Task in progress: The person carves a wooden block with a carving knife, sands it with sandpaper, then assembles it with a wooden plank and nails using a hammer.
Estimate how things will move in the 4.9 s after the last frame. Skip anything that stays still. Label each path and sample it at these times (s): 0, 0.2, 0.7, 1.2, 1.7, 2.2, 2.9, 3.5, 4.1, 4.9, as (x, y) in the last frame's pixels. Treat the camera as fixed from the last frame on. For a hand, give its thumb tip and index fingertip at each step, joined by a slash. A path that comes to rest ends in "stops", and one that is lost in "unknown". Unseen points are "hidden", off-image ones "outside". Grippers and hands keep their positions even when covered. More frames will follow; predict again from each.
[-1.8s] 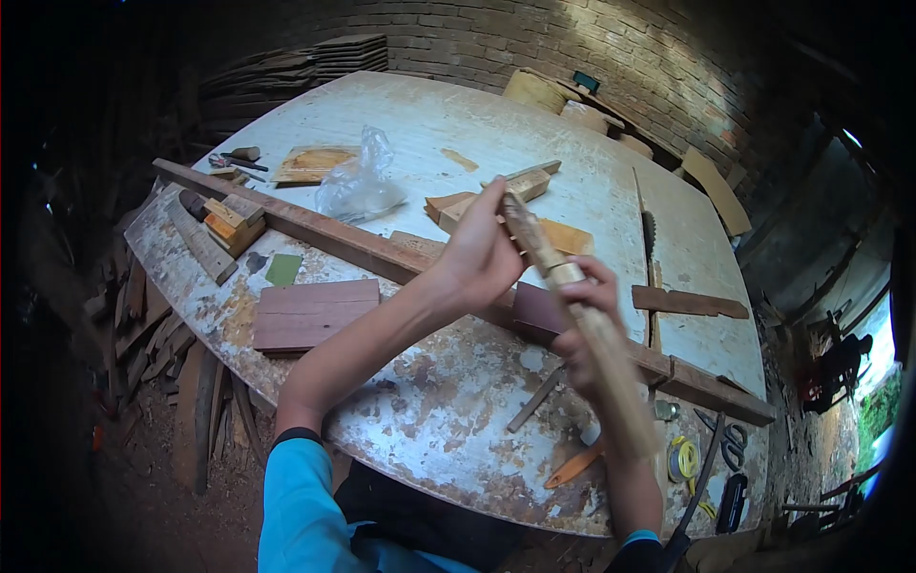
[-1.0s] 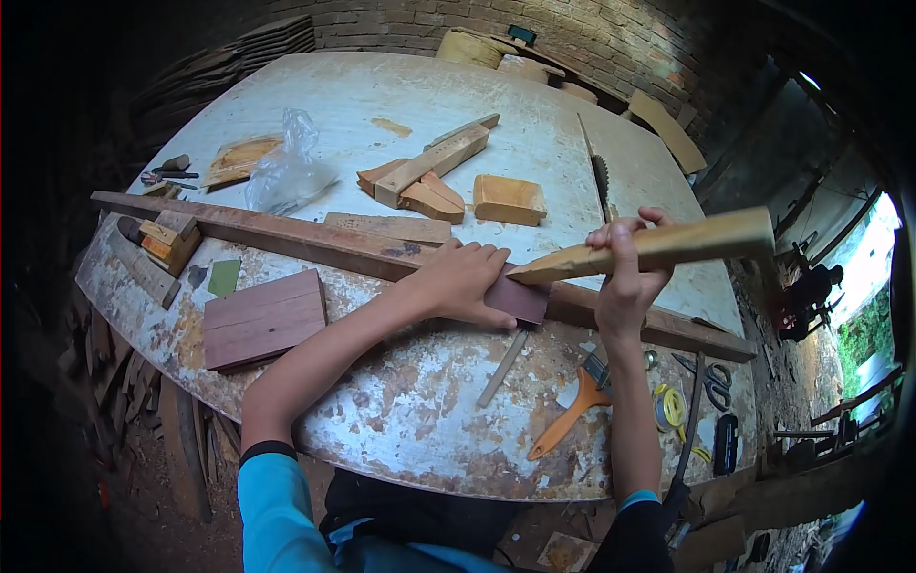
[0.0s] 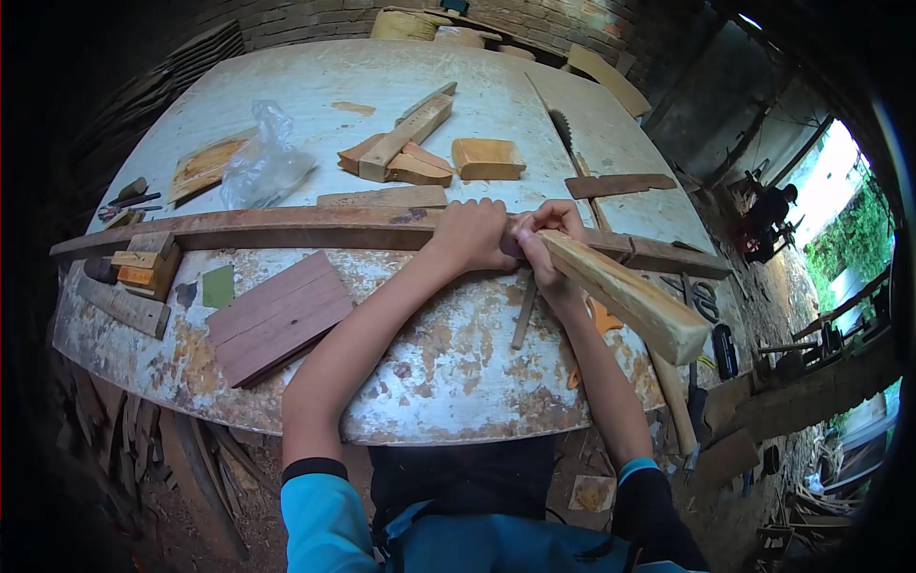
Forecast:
tapered carved wooden piece: (608, 286) (616, 255) (621, 248) (646, 238) (636, 233) (607, 240) (662, 254) (613, 357) (568, 329) (637, 292)
purple sandpaper with green backing: (511, 241) (516, 241) (512, 233) (527, 231) (523, 232) (516, 231) (531, 231) (533, 236) (548, 227) (529, 231)
left hand: (514, 263)/(489, 222) (518, 268)/(487, 226) (515, 259)/(488, 231) (517, 262)/(487, 226) (521, 256)/(491, 227) (520, 259)/(491, 229) (524, 260)/(493, 221) (530, 251)/(529, 216) (525, 248)/(525, 209) (536, 258)/(497, 226)
right hand: (521, 231)/(536, 217) (542, 224)/(557, 222) (540, 217)/(551, 217) (573, 210)/(581, 211) (560, 208)/(572, 213) (527, 214)/(539, 213) (596, 235)/(600, 231) (571, 361)/(587, 292) (569, 281)/(551, 261) (560, 240)/(559, 223)

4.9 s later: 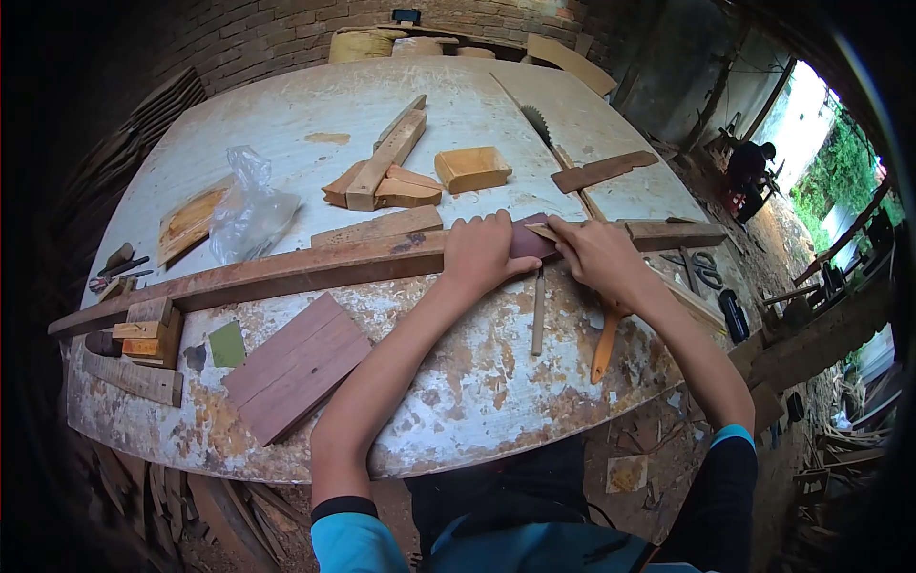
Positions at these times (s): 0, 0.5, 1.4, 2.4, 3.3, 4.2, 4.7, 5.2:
tapered carved wooden piece: (644, 279) (656, 290) (626, 289) (613, 343) (607, 338) (581, 280) (621, 321) (618, 337)
left hand: (540, 263)/(496, 237) (532, 264)/(496, 238) (525, 267)/(495, 242) stops
right hand: (561, 242)/(558, 225) (576, 238)/(575, 226) (560, 245)/(550, 215) (552, 261)/(545, 223) (555, 248)/(549, 224) (556, 247)/(548, 221) (566, 238)/(557, 214) (557, 245)/(546, 213)

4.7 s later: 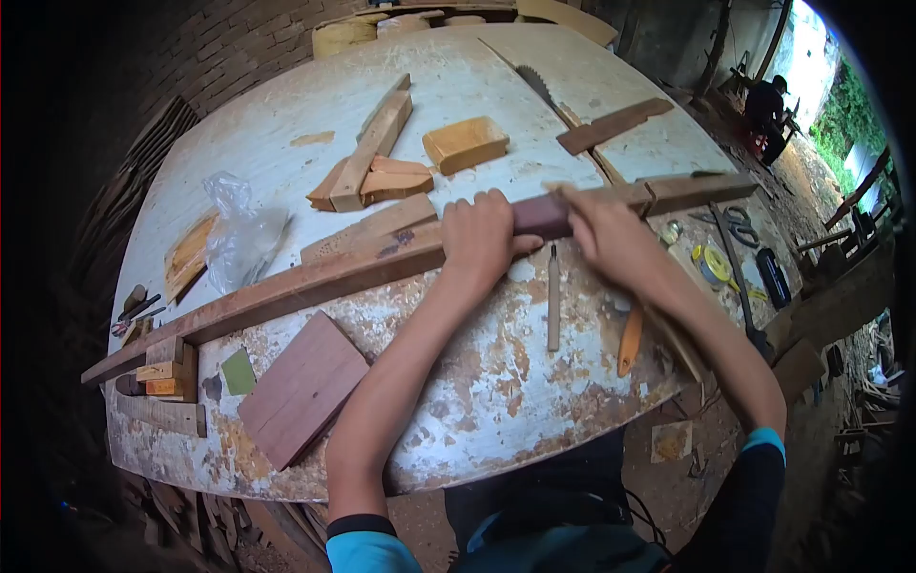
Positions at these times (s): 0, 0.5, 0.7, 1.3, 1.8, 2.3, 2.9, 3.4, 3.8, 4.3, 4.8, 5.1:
tapered carved wooden piece: (647, 308) (645, 324) (630, 255) (599, 213) (580, 248) (557, 245) (601, 253) (597, 269) (618, 302) (618, 296) (573, 295) (612, 288)
right hand: (573, 214)/(559, 186) (565, 221)/(548, 185) (573, 209)/(554, 171) (612, 247)/(613, 185) (588, 270)/(576, 220) (588, 291)/(570, 226) (623, 300)/(610, 231) (617, 320)/(610, 249) (625, 314)/(606, 278) (637, 299)/(605, 290) (574, 280)/(569, 223) (604, 287)/(596, 236)

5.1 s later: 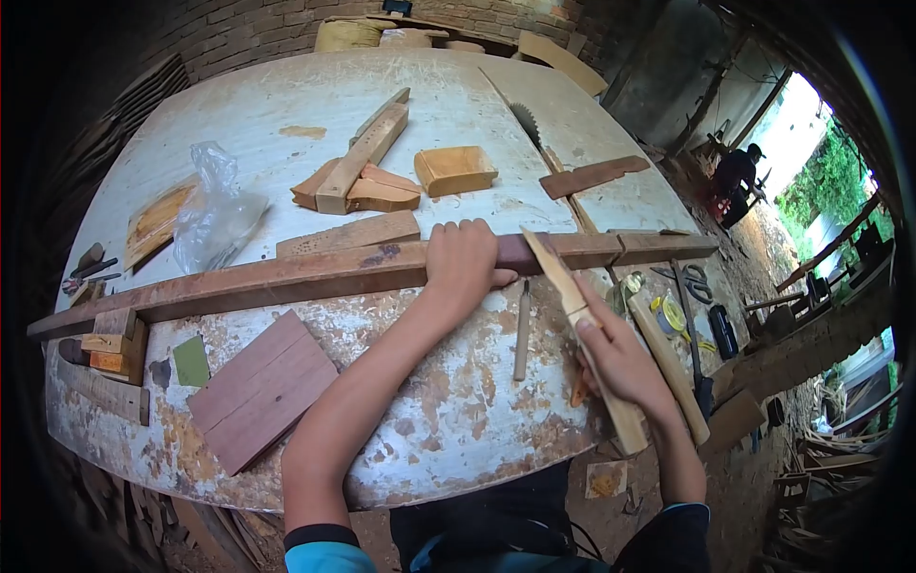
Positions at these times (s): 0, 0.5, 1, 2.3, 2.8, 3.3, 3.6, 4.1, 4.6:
tapered carved wooden piece: (584, 327) (576, 342) (568, 322) (554, 289) (553, 285) (598, 270) (567, 239) (470, 176) (458, 205)
purple sandpaper with green backing: (515, 254) (521, 247) (512, 252) (513, 253) (516, 254) (516, 252) (514, 267) (511, 296) (565, 290)
small wooden-handled carving chisel: (522, 332) (522, 332) (522, 332) (522, 332) (522, 332) (522, 332) (522, 332) (522, 332) (540, 337)
left hand: (506, 279)/(473, 248) (507, 279)/(476, 248) (509, 276)/(475, 245) (509, 275)/(478, 244) (507, 276)/(480, 243) (526, 271)/(487, 222) (633, 167)/(598, 129) (533, 27)/(556, 86) (475, 124)/(497, 168)
right hand: (577, 325)/(574, 277) (582, 351)/(579, 293) (567, 336)/(572, 273) (561, 299)/(561, 234) (556, 290)/(560, 226) (616, 257)/(581, 227) (612, 253)/(560, 231) (525, 332)/(523, 313) (553, 360)/(539, 337)

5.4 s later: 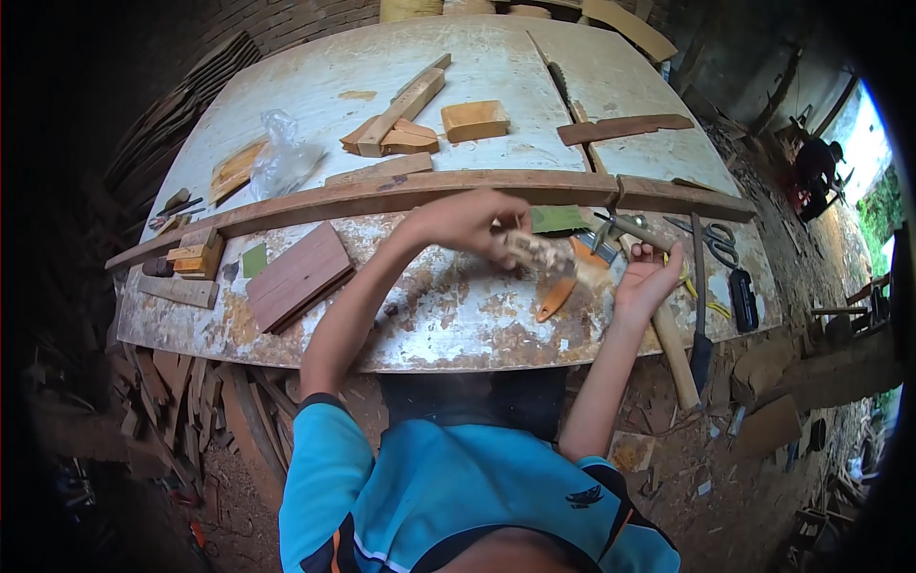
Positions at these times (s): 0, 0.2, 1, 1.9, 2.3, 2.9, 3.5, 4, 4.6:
tapered carved wooden piece: (527, 251) (491, 259) (476, 305) (474, 302) (475, 283) stops
small wooden-handled carving chisel: (634, 232) (608, 234) (569, 249) (487, 419) (466, 419) (428, 285) (455, 322) (469, 325) (485, 331)
claw hammer with wooden handle: (668, 337) (668, 337) (668, 337) (668, 337) (668, 337) (654, 302) (655, 298) (651, 289) (626, 397)
left hand: (509, 269)/(522, 239) (496, 274)/(509, 254) (455, 249)/(461, 248) (459, 375)/(472, 349) (490, 418)/(500, 406) (442, 283)/(451, 274) (473, 304)/(455, 317) (495, 296)/(491, 290) (517, 319)/(491, 328)
right hand: (679, 242)/(669, 243) (660, 229)/(652, 231) (604, 228)/(593, 216) (488, 337)/(481, 334) (561, 314)/(561, 300) (644, 291)/(655, 273) (644, 291)/(657, 272) (632, 284)/(652, 266) (586, 399)/(603, 377)

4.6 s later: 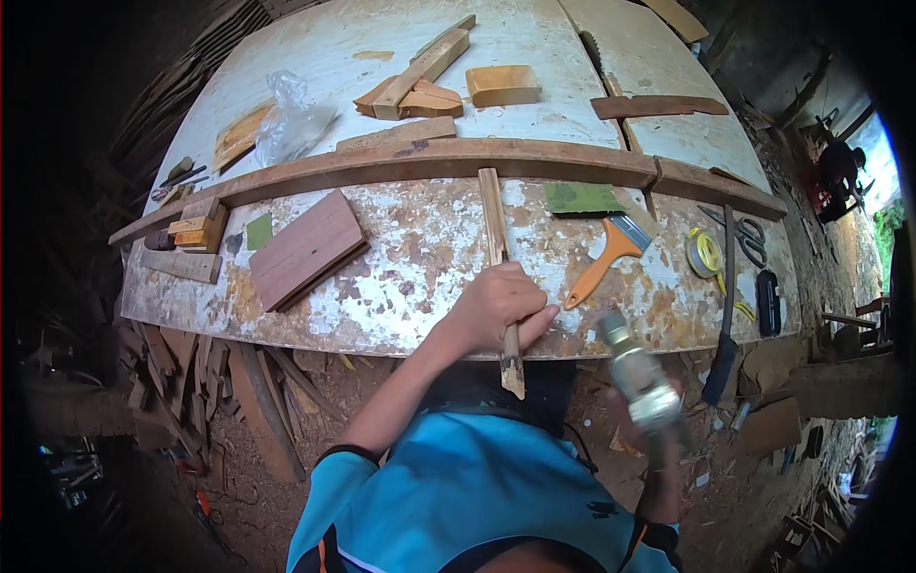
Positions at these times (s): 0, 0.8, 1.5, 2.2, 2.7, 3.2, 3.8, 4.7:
small wooden-handled carving chisel: (510, 318) (521, 313) (515, 298) (503, 302) (504, 295) (510, 297) (508, 288) (507, 274)
claw hammer with wooden handle: (647, 394) (566, 419) (572, 392) (568, 461) (565, 411) (551, 413) (563, 410) (545, 417)
left hand: (548, 310)/(519, 319) (554, 291)/(522, 302) (548, 289)/(515, 299) (542, 295)/(510, 301) (541, 282)/(509, 289) (544, 287)/(512, 293) (543, 279)/(510, 289) (542, 261)/(510, 272)
right hand: (610, 399)/(629, 376) (555, 436)/(567, 412) (555, 419)/(557, 393) (545, 457)/(552, 429) (537, 442)/(548, 402) (540, 414)/(555, 398) (543, 423)/(555, 391) (535, 417)/(544, 386)

